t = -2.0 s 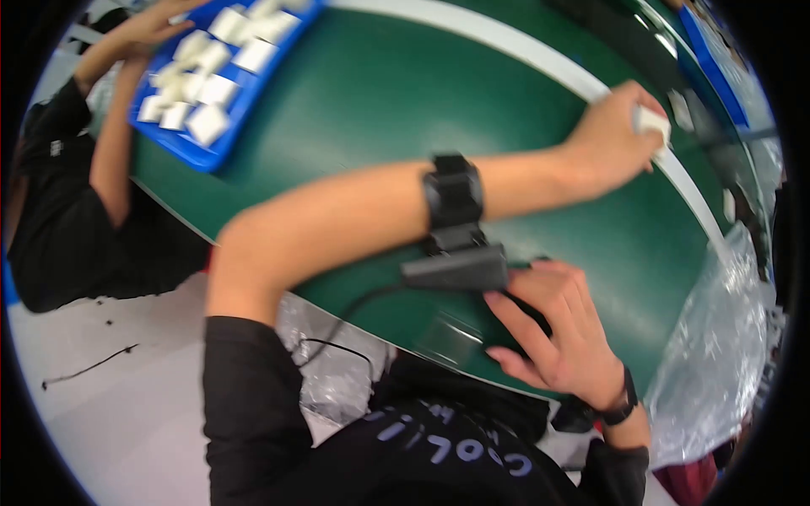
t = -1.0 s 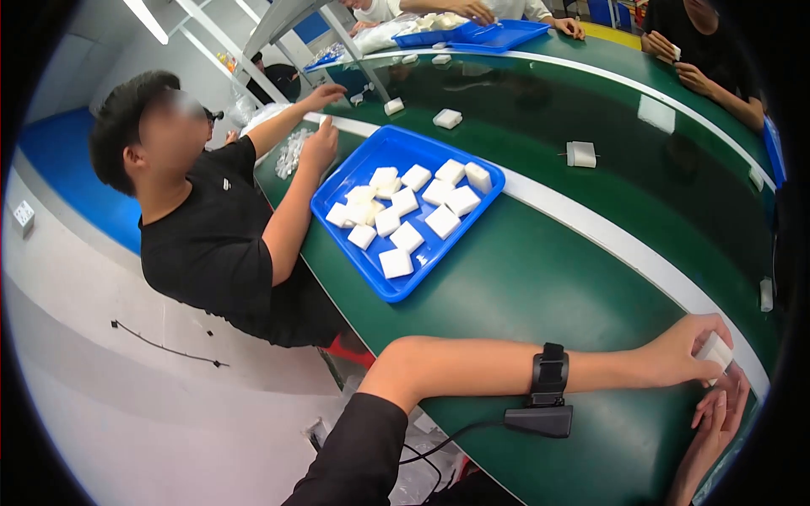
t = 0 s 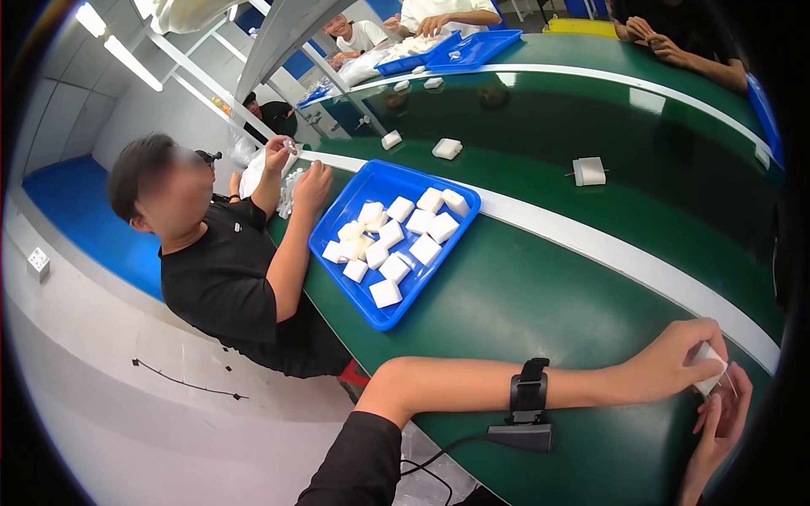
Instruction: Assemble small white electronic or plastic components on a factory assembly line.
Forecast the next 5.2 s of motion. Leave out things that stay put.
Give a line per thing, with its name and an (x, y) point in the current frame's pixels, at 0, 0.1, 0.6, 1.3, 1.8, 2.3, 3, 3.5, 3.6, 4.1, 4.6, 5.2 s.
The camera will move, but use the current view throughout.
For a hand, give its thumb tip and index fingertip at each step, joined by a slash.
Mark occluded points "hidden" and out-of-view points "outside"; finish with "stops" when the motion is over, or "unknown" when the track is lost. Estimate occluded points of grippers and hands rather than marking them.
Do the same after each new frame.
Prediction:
white charger plug: (709, 368) (706, 371) (708, 373) (712, 373) (710, 368) (706, 362) (705, 377) (714, 395) (713, 381) (712, 371) (707, 374) (693, 378)
left hand: (712, 371)/(711, 360) (713, 371)/(708, 364) (714, 383)/(710, 369) (697, 377)/(704, 350) (692, 374)/(715, 344) (697, 370)/(715, 333) (691, 369)/(706, 358) (699, 395)/(700, 375) (697, 390)/(697, 368) (693, 379)/(702, 357) (700, 366)/(698, 354) (679, 375)/(684, 363)
right hand: (718, 398)/(732, 366) (718, 400)/(736, 365) (715, 401)/(726, 369) (695, 390)/(718, 345) (700, 392)/(725, 350) (705, 388)/(731, 346) (706, 391)/(717, 367) (713, 401)/(718, 384) (717, 391)/(719, 375) (715, 389)/(731, 348) (708, 383)/(714, 363) (690, 390)/(698, 365)

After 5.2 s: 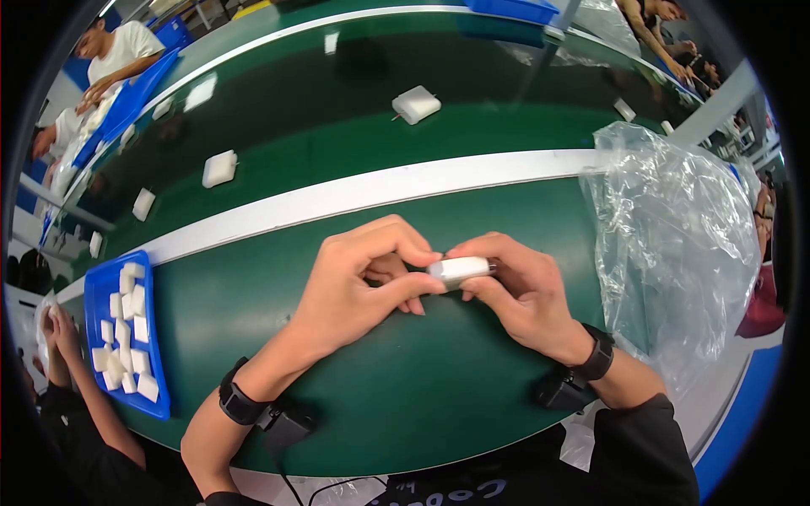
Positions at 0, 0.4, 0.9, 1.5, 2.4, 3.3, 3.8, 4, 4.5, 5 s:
white charger plug: (459, 271) (456, 285) (449, 279) (400, 282) (395, 297) (313, 135) stops
white charger plug: (220, 168) (220, 168) (220, 168) (220, 168) (220, 168) (264, 168) (238, 185) (242, 196) (236, 253) (308, 298)
left hand: (433, 282)/(431, 267) (437, 322)/(434, 239) (434, 324)/(424, 238) (423, 322)/(416, 221) (406, 325)/(367, 312) (264, 193)/(274, 163) (280, 212)/(289, 188) (300, 203)/(301, 197) (305, 217)/(311, 185) (368, 272)/(372, 241)
right hand: (466, 282)/(454, 256) (457, 301)/(462, 229) (448, 316)/(452, 237) (430, 319)/(432, 231) (418, 319)/(422, 250) (369, 321)/(361, 269) (568, 283)/(578, 277) (660, 267)/(679, 227) (635, 265)/(650, 232) (611, 280)/(605, 242)

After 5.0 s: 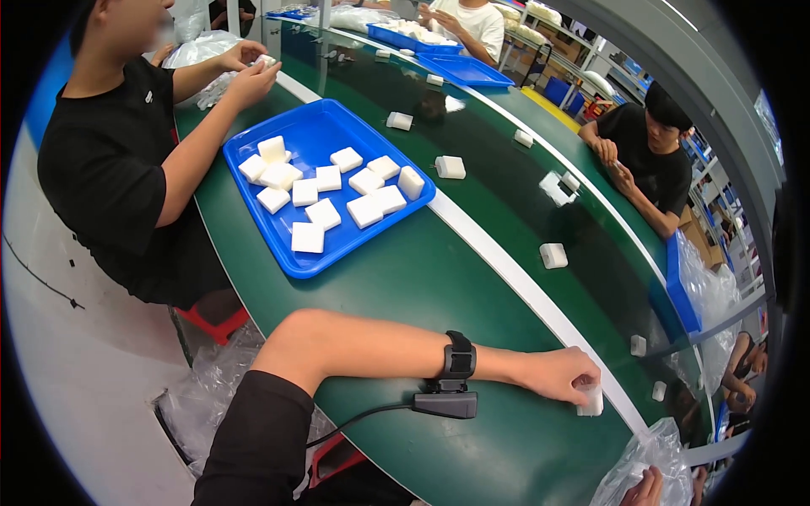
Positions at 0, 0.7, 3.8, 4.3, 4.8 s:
white charger plug: (590, 400) (597, 384) (598, 401) (596, 403) (603, 406)
left hand: (580, 405)/(587, 392) (590, 382)/(587, 373) (577, 404)/(578, 391) (576, 408)/(577, 395) (588, 397)/(586, 386)
right hand: (639, 485)/(650, 468) (587, 427)/(591, 412) unknown

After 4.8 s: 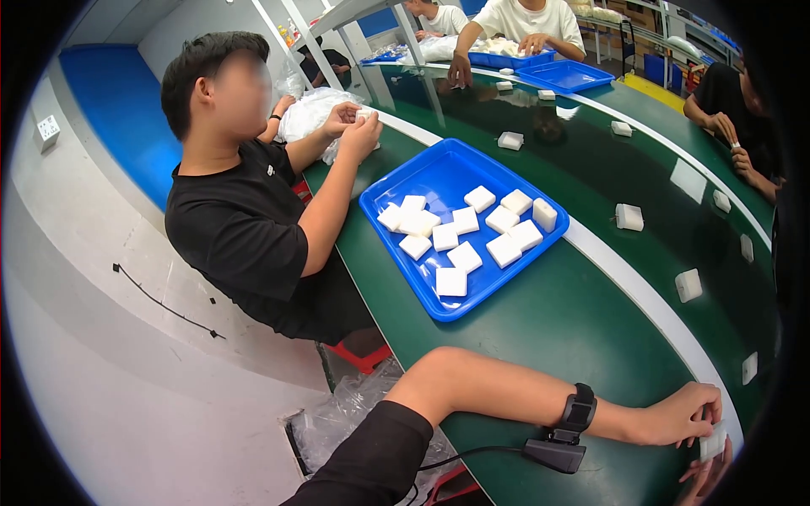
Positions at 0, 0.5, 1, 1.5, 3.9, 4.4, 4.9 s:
white charger plug: (713, 440) (700, 458) (700, 461) (695, 439) (692, 446) (678, 437) (675, 449)
left hand: (704, 429)/(705, 417) (689, 452)/(691, 439) (699, 453)/(700, 442) (696, 430)/(696, 422) (682, 447)/(698, 429) (677, 426)/(686, 420) (667, 432)/(680, 428)
right hand: (708, 461)/(723, 440) (694, 464)/(709, 442) (691, 471)/(720, 440) (677, 461)/(719, 424) (688, 459)/(701, 433) (676, 446)/(688, 429) (669, 457)/(686, 439)

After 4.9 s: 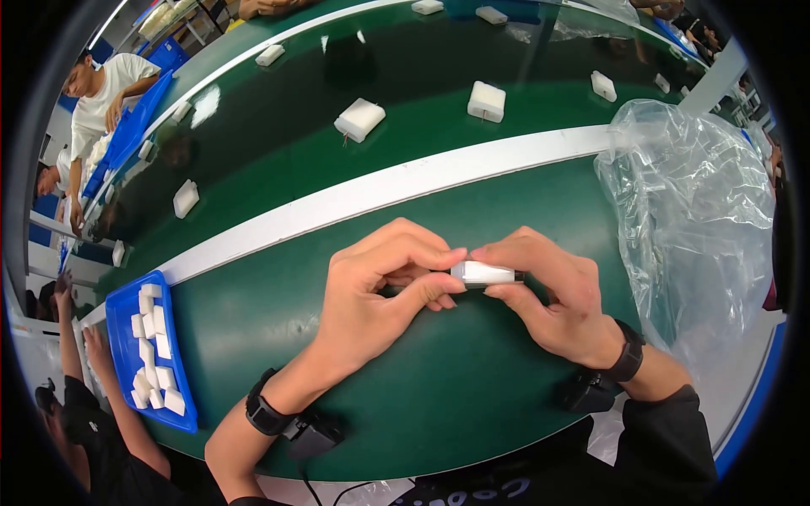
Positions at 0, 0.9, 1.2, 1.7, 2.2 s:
white charger plug: (483, 272) (472, 286) (473, 245) (427, 259) (435, 257)
left hand: (447, 274)/(458, 252) (463, 326)/(448, 248) (447, 289)/(426, 193) unknown
right hand: (493, 282)/(480, 252) (477, 320)/(478, 240) (474, 279)/(483, 207) (424, 276)/(439, 217) (432, 275)/(444, 212)

